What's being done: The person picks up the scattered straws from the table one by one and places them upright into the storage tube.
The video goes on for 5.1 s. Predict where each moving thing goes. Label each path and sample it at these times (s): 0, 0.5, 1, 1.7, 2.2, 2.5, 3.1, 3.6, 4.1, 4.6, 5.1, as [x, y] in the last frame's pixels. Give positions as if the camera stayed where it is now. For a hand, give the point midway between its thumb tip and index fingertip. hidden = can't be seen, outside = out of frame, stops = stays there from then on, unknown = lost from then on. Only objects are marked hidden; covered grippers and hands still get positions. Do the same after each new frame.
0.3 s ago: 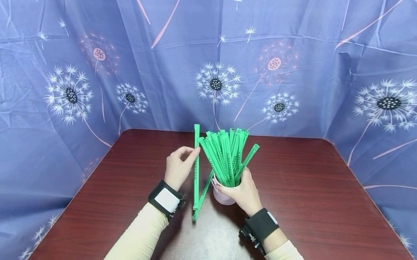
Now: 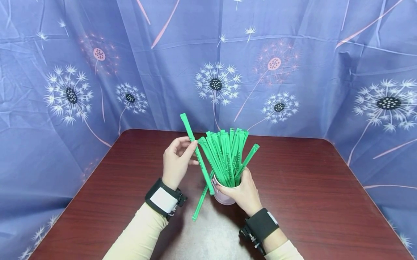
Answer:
green paper-wrapped straw: [199, 156] [198, 150] [207, 159] [212, 168] [212, 168] [212, 168] [212, 168] [212, 168] [212, 168] hidden hidden
green paper-wrapped straw: [204, 194] [204, 194] [204, 194] [204, 194] [204, 194] [205, 193] [197, 177] [190, 148] [187, 137] [203, 151] [212, 159]
left hand: [197, 142] [192, 137] [205, 151] [214, 165] [210, 170] [210, 182] [202, 168] [194, 145] [192, 138] [206, 151] [216, 165]

